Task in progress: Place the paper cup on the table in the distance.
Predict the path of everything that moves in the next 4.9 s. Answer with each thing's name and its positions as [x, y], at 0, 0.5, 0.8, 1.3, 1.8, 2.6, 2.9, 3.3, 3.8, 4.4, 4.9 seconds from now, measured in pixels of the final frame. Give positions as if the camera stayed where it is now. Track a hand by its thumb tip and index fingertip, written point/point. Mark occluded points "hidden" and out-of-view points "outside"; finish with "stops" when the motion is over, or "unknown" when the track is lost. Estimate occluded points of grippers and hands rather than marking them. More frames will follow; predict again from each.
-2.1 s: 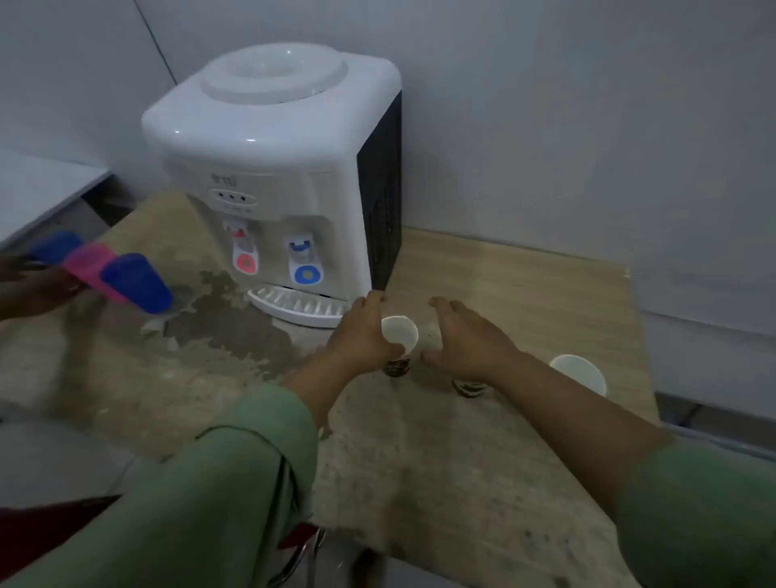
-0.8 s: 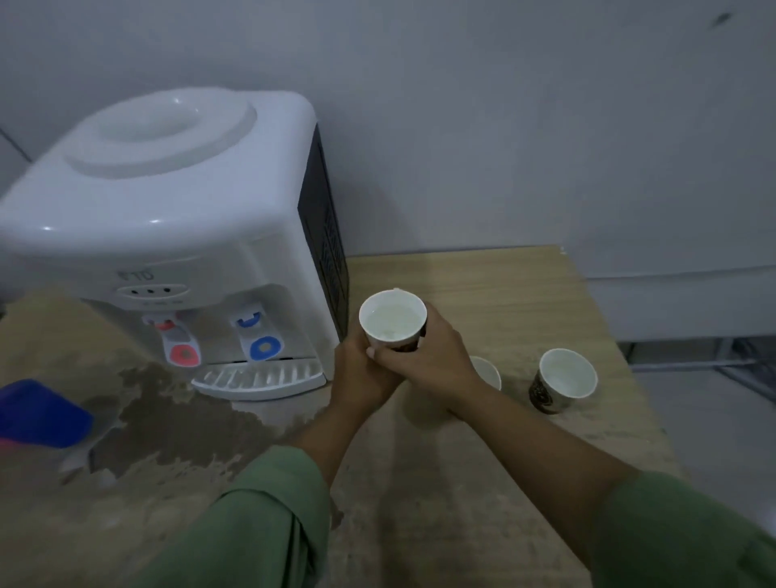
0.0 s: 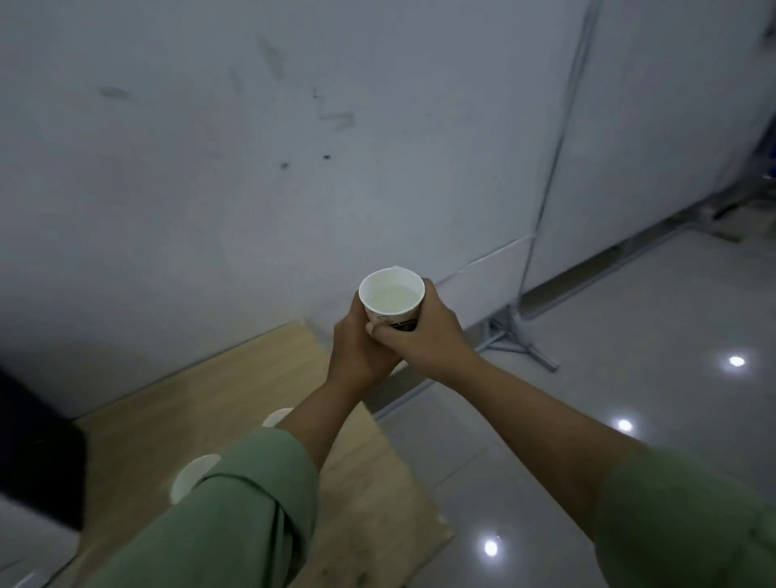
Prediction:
white paper cup with dark print: [393, 298] [741, 294] outside outside outside outside outside outside outside outside outside
left hand: [413, 328]/[391, 285] [759, 328]/[737, 285] outside outside outside outside outside outside outside outside outside
right hand: [366, 325]/[395, 279] [724, 311]/[757, 273] outside outside outside outside outside outside outside outside unknown

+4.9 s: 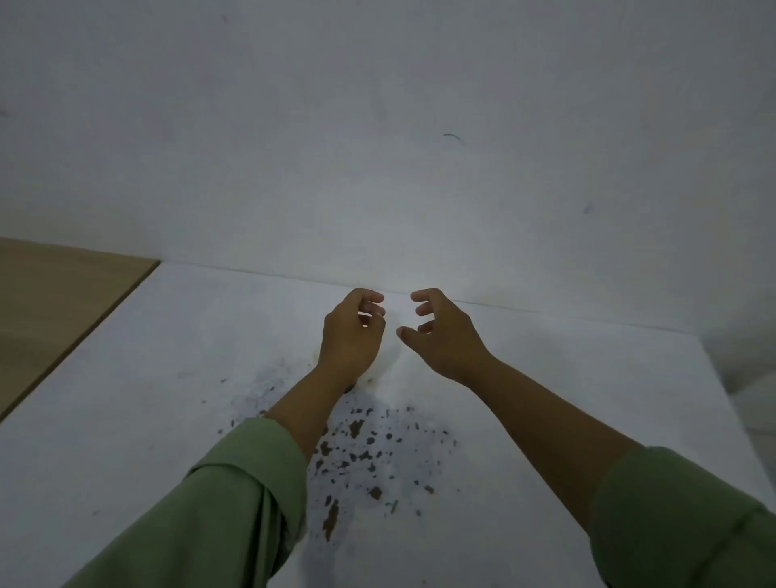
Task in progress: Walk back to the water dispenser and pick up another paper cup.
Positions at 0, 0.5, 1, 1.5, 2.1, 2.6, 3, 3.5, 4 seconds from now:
left hand: [375, 312]/[381, 298] [612, 365]/[627, 347] outside unknown
right hand: [394, 325]/[411, 294] [655, 399]/[684, 360] outside unknown

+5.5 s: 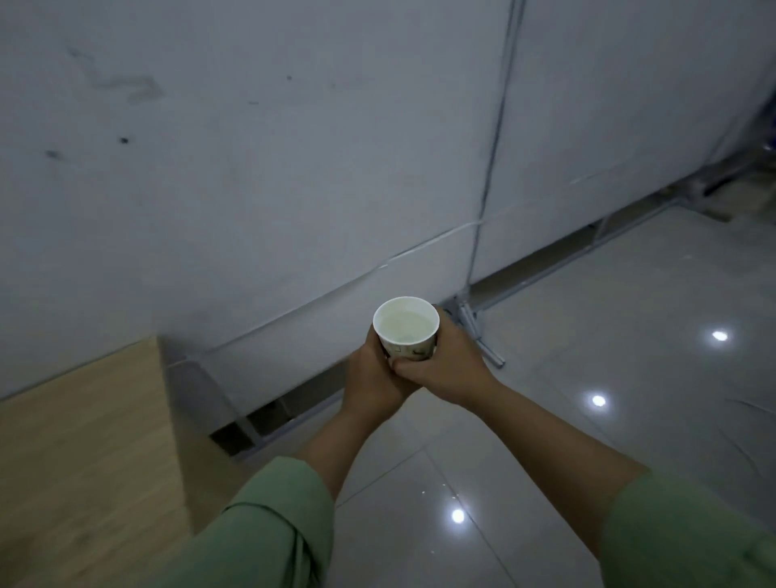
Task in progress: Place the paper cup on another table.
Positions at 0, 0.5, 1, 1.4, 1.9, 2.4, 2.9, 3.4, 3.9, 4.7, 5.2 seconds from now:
white paper cup with dark print: [406, 329] [720, 317] outside outside outside outside outside outside outside outside outside
left hand: [430, 371]/[402, 322] [736, 369]/[706, 308] outside outside outside outside outside outside outside outside outside
right hand: [393, 361]/[404, 311] [705, 341]/[739, 296] outside outside outside outside outside outside outside outside outside

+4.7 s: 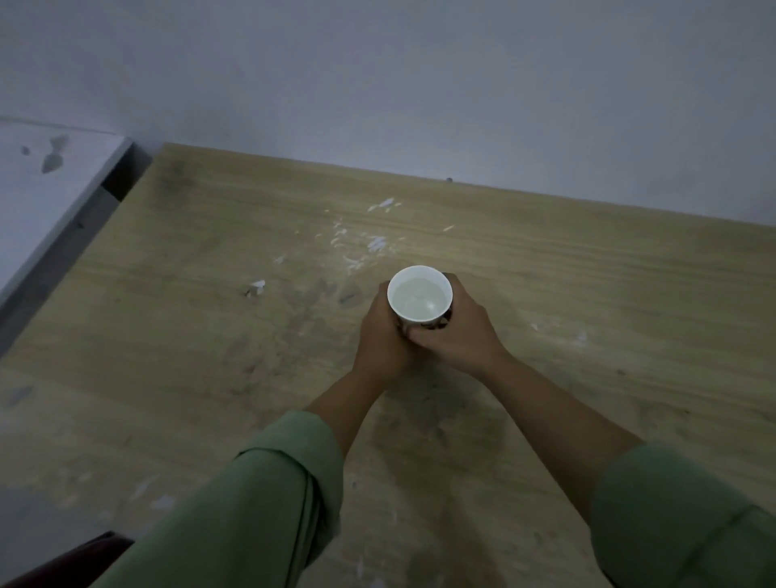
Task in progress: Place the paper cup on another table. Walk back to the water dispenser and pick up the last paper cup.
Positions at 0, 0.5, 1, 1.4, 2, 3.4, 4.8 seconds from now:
left hand: [430, 320]/[416, 284] [434, 324]/[413, 284] [407, 333]/[377, 274] [548, 288]/[544, 249] outside unknown
right hand: [405, 329]/[419, 280] [405, 325]/[423, 279] [432, 318]/[469, 256] [590, 309]/[614, 264] outside unknown

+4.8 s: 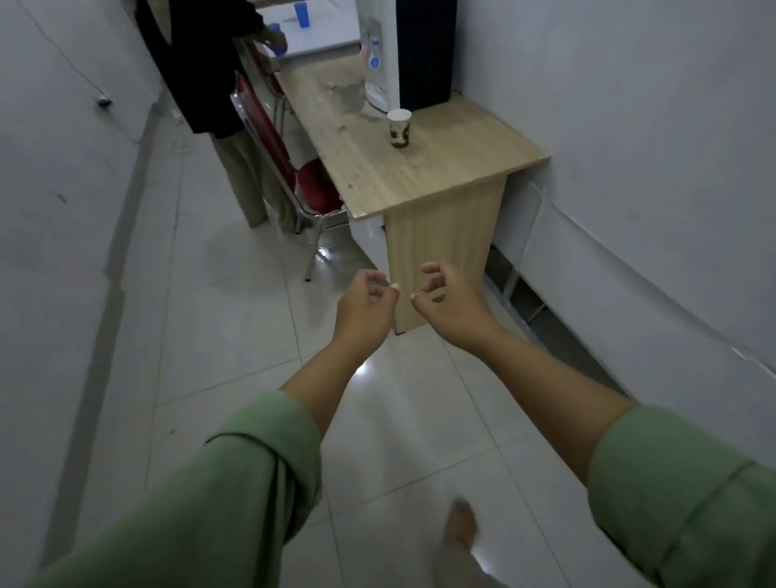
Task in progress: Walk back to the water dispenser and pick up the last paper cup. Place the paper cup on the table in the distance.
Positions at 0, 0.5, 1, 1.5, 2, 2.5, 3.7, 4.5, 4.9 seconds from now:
white paper cup with dark print: [399, 127] [399, 127] [399, 127] [401, 124] [406, 116] [444, 88] outside hidden hidden
left hand: [396, 280]/[388, 274] [391, 149]/[385, 145] [397, 126]/[385, 113] [403, 130]/[398, 113] [408, 121]/[405, 109] [444, 100]/[446, 87] [708, 415]/outside unknown
right hand: [408, 289]/[420, 264] [405, 150]/[412, 138] [399, 119]/[411, 110] [390, 127]/[405, 115] [394, 118]/[408, 105] [428, 91]/[446, 75] [704, 348]/outside unknown

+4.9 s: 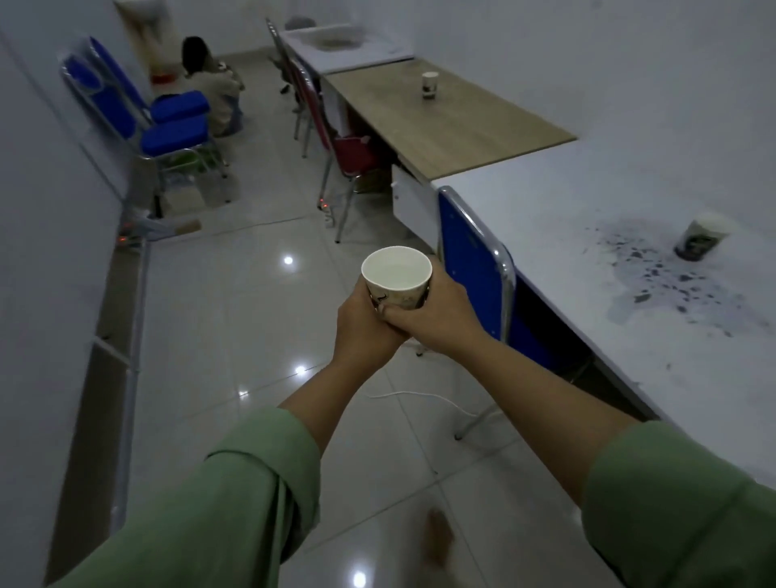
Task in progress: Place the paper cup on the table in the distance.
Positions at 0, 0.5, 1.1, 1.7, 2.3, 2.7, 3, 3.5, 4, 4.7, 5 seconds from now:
white paper cup with dark print: [396, 278] [446, 161] [412, 82] [386, 40] [355, 10] [340, 8] [335, 8] outside outside [337, 1] [341, 12]
left hand: [421, 314]/[394, 268] [458, 200]/[444, 168] [422, 117]/[416, 91] [393, 68]/[394, 49] [362, 35]/[364, 17] [345, 31]/[350, 16] [339, 26]/[347, 16] [335, 9]/outside [333, 4]/outside [340, 15]/[344, 6] [343, 24]/[347, 18]
right hand: [379, 308]/[401, 256] [432, 185]/[452, 158] [401, 97]/[421, 85] [378, 52]/[396, 43] [348, 19]/[363, 13] [332, 15]/[348, 11] [329, 15]/[343, 11] outside outside [333, 7]/[344, 5] [337, 18]/[348, 15]

